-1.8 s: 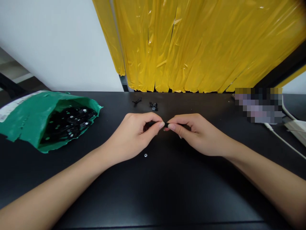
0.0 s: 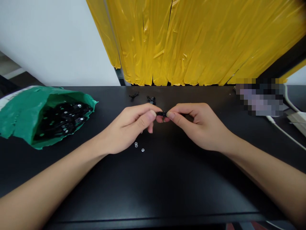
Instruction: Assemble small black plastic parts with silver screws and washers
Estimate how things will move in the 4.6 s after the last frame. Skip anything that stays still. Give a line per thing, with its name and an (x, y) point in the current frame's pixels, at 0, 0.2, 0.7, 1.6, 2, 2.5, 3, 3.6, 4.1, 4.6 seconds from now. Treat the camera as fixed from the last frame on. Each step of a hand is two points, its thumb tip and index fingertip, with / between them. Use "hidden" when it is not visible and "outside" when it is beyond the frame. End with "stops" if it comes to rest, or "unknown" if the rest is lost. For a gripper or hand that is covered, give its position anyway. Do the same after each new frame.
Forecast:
black plastic link assembly: (161, 114) (159, 116) (157, 120) (156, 122) (160, 128) (160, 124) (161, 112) (159, 105) (143, 98) (147, 104)
small silver washer: (143, 150) (143, 150) (143, 150) (143, 150) (143, 150) (143, 150) (143, 150) (143, 150) (143, 150) (147, 145)
left hand: (158, 112)/(164, 118) (164, 120)/(160, 122) (165, 122)/(157, 126) (165, 128)/(156, 131) (170, 138)/(153, 135) (170, 133)/(153, 131) (165, 117)/(162, 116) (163, 107)/(163, 110) (147, 99)/(149, 102) (151, 107)/(152, 105)
right hand: (166, 115)/(162, 125) (166, 118)/(164, 128) (164, 125)/(164, 134) (165, 131)/(165, 136) (164, 134)/(172, 139) (164, 131)/(168, 137) (165, 118)/(167, 129) (160, 117)/(159, 127) (152, 145)/(142, 143) (151, 145)/(146, 151)

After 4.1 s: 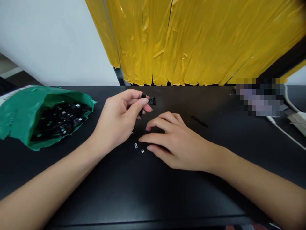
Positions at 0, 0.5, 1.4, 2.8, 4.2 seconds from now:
black plastic link assembly: (143, 98) (147, 104) (149, 108) (157, 118) (160, 119)
small silver washer: (142, 151) (147, 146) (156, 136) (158, 117) hidden
left hand: (147, 100)/(150, 102) (151, 107)/(152, 106) (153, 112)/(153, 113) (161, 123)/(160, 128) (163, 125)/(160, 130)
right hand: (152, 145)/(142, 143) (151, 146)/(146, 152) (158, 133)/(159, 138) (162, 120)/(161, 121) (162, 121)/(160, 116)

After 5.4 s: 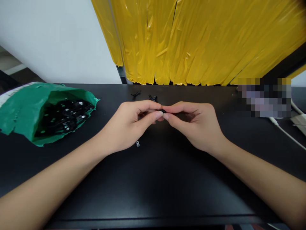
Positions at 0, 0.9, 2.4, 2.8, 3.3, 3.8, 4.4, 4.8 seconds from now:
black plastic link assembly: (162, 111) (129, 84) (136, 92) (137, 90) hidden hidden (159, 111) (159, 110)
left hand: (164, 114)/(167, 114) (135, 85)/(137, 83) (142, 89)/(142, 86) (141, 91)/(143, 86) (151, 112)/(161, 109) (154, 118)/(165, 116) (156, 115)/(166, 109) (157, 115)/(168, 107)
right hand: (164, 117)/(159, 111) (140, 120)/(129, 125) (141, 113)/(132, 118) (144, 111)/(137, 115) (155, 100)/(154, 101) (156, 100)/(157, 106) (159, 100)/(158, 101) (159, 100)/(159, 102)

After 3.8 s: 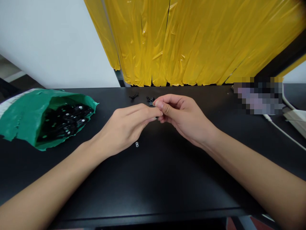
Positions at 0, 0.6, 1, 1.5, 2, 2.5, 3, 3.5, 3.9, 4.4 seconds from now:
left hand: (151, 119)/(162, 117) (153, 116)/(163, 111) (154, 116)/(164, 108) (159, 114)/(159, 107) (158, 113)/(163, 105) (159, 111)/(157, 106) (158, 107)/(154, 102) (162, 108)/(155, 102) (162, 107)/(155, 101) (160, 104)/(152, 99)
right hand: (152, 103)/(154, 107) (154, 102)/(154, 103) (155, 102)/(155, 104) (155, 99)/(155, 104) (156, 94)/(159, 100) (155, 94)/(157, 102) (156, 94)/(158, 102) (157, 91)/(160, 100) (157, 91)/(163, 101) (155, 98)/(160, 102)

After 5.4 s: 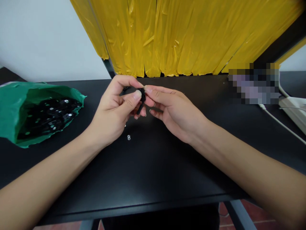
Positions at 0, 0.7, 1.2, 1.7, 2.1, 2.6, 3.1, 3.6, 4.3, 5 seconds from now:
black plastic link assembly: (142, 98) (143, 99) (139, 98) (137, 98) (134, 98) (136, 97) (133, 94) (135, 92) (134, 101) (134, 97)
left hand: (147, 96)/(140, 89) (148, 97)/(141, 89) (142, 98)/(138, 88) (141, 96)/(135, 86) (136, 93)/(133, 86) (137, 92)/(139, 85) (135, 95)/(136, 87) (140, 95)/(133, 91) (144, 104)/(144, 102) (135, 103)/(137, 95)
right hand: (142, 88)/(148, 98) (140, 84)/(151, 99) (139, 85)/(143, 96) (135, 79)/(142, 92) (132, 81)/(139, 95) (139, 85)/(141, 100) (126, 94)/(133, 96) (128, 94)/(131, 99) (137, 92)/(139, 99) (133, 99)/(138, 101)

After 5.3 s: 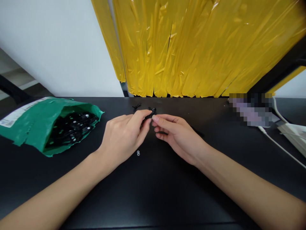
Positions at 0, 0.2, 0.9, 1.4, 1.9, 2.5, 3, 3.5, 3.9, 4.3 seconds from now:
right hand: (151, 118)/(151, 121) (150, 119)/(151, 121) (151, 115)/(151, 118) (152, 116)/(152, 119) (155, 115)/(154, 120) (154, 115)/(154, 118) (155, 114)/(153, 120) (156, 113)/(155, 119) (154, 115)/(154, 120) (157, 113)/(155, 122)

